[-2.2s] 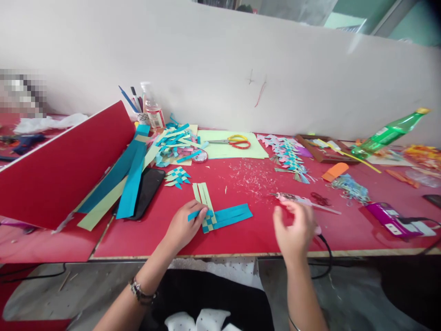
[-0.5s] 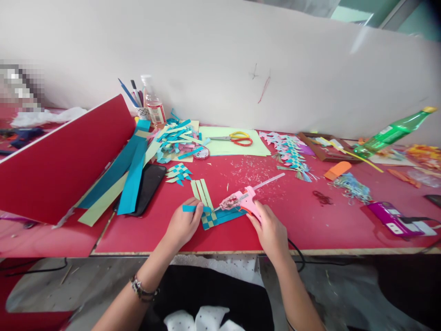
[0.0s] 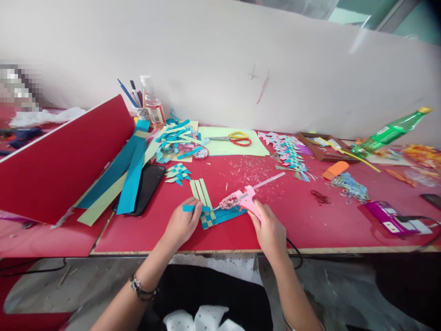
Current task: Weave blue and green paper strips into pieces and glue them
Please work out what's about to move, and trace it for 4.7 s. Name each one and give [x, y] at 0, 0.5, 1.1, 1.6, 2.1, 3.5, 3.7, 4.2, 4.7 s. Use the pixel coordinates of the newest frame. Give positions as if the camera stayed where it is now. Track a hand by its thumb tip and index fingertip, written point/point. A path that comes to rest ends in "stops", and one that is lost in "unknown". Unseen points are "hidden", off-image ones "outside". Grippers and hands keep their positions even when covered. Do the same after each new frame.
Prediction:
pink hot glue gun: [243, 199] [246, 199] [277, 181] [299, 159] [278, 173] [243, 199] [243, 199] [249, 198] [258, 195]
right hand: [252, 212]/[253, 200] [254, 212]/[256, 200] [279, 197]/[279, 200] [299, 173]/[289, 179] [273, 195]/[277, 186] [250, 212]/[249, 201] [250, 211]/[250, 201] [255, 210]/[256, 200] [257, 211]/[265, 197]

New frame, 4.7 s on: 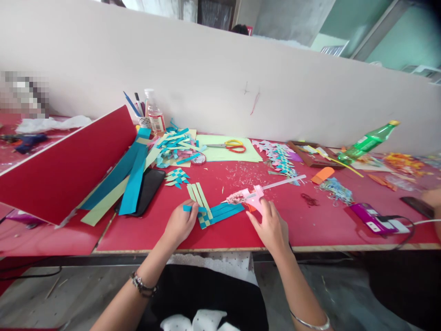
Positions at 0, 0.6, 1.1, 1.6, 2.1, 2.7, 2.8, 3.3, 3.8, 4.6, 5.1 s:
pink hot glue gun: [252, 197] [245, 198] [246, 197] [249, 197] [260, 196] [246, 199] [244, 199] [243, 199] [250, 197] [261, 195] [268, 192]
right hand: [250, 211]/[258, 199] [246, 214]/[253, 201] [251, 211]/[254, 200] [254, 211]/[257, 200] [266, 209]/[268, 199] [247, 216]/[254, 201] [245, 216]/[251, 201] [247, 214]/[250, 201] [255, 212]/[257, 200] [267, 209]/[269, 198] [274, 207]/[275, 197]

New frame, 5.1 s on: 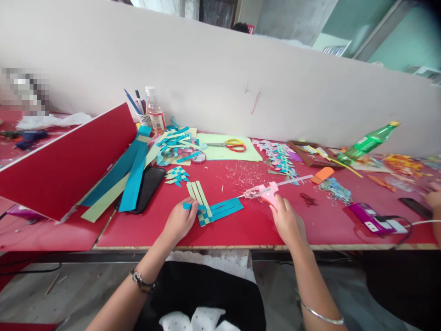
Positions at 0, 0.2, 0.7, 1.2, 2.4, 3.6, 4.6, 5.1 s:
pink hot glue gun: [267, 191] [278, 188] [280, 193] stops
woven blue and green paper strips: [209, 212] [209, 212] [210, 213] [210, 213] [210, 213] [210, 212] [204, 211] [205, 202]
left hand: [198, 202]/[198, 212] [198, 201]/[197, 214] [202, 212]/[204, 214] [202, 212]/[204, 213] [202, 212]/[204, 214] [210, 222]/[207, 210] [197, 221]/[198, 208] [195, 209]/[199, 197]
right hand: [273, 206]/[275, 196] [278, 202]/[285, 193] [273, 203]/[273, 194] [214, 219]/[210, 208] [227, 215]/[224, 203] [218, 222]/[218, 207] [256, 217]/[256, 216] [289, 208]/[302, 206]

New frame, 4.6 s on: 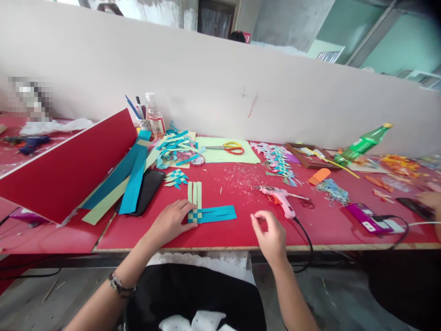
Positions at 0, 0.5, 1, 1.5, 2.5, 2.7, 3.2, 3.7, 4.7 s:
pink hot glue gun: [279, 195] [279, 195] [277, 188] [253, 156] [251, 161] [251, 162] [250, 164] [249, 165] [247, 167]
woven blue and green paper strips: [203, 212] [204, 205] [210, 203] [208, 204] [208, 204] [205, 212] [207, 211] stops
left hand: [196, 223]/[197, 210] [194, 211]/[198, 200] [207, 194]/[208, 184] [213, 186]/[211, 178] [204, 203]/[208, 195] [200, 210]/[207, 198] [211, 189]/[211, 181] [210, 186]/[210, 183] [207, 178]/[208, 176]
right hand: [254, 218]/[254, 217] [287, 209]/[300, 207] [282, 197]/[280, 195] [255, 164]/[255, 164] [255, 170]/[254, 166] [254, 171]/[254, 167] [254, 172]/[253, 167] [253, 172]/[252, 167] [251, 173]/[249, 170]

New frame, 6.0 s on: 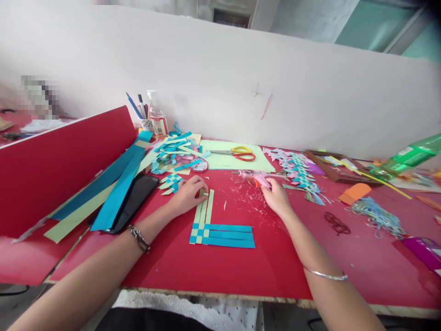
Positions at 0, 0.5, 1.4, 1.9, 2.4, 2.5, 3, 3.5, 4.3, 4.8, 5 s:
pink hot glue gun: [258, 177] [258, 178] [238, 182] [224, 197] [223, 198] [223, 198] [223, 197] [224, 192] [227, 185] stops
left hand: [207, 196]/[207, 194] [209, 197]/[212, 187] [205, 255]/[209, 257] [206, 259]/[211, 261] [206, 261]/[210, 264] stops
right hand: [264, 185]/[262, 180] [264, 185]/[262, 180] [240, 197]/[244, 180] [235, 212]/[231, 194] [234, 212]/[230, 194] [234, 211]/[230, 194] [234, 208]/[229, 193] [234, 203]/[230, 190] [236, 197]/[233, 184] [233, 193]/[232, 182] [234, 193]/[234, 181]

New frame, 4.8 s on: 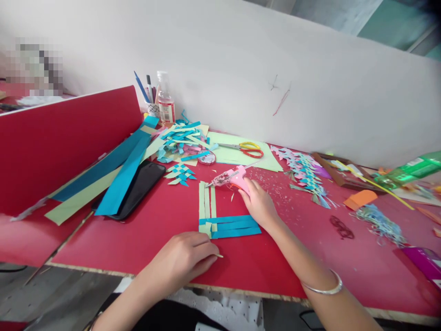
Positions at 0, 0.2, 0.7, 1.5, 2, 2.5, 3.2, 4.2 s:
pink hot glue gun: [235, 177] [237, 176] [241, 171] [267, 178] stops
left hand: [214, 256]/[217, 260] [214, 255]/[217, 259] [214, 255]/[218, 257] [207, 183]/[204, 185] [208, 182]/[205, 179] [207, 194]/[207, 181] [205, 190]/[206, 184] [199, 171]/[197, 172]
right hand: [241, 189]/[240, 177] [242, 188]/[242, 177] [242, 184]/[248, 173] [268, 180]/[266, 177] [223, 221]/[211, 222] [217, 228]/[207, 226] [219, 224]/[208, 219] [221, 222]/[212, 216]

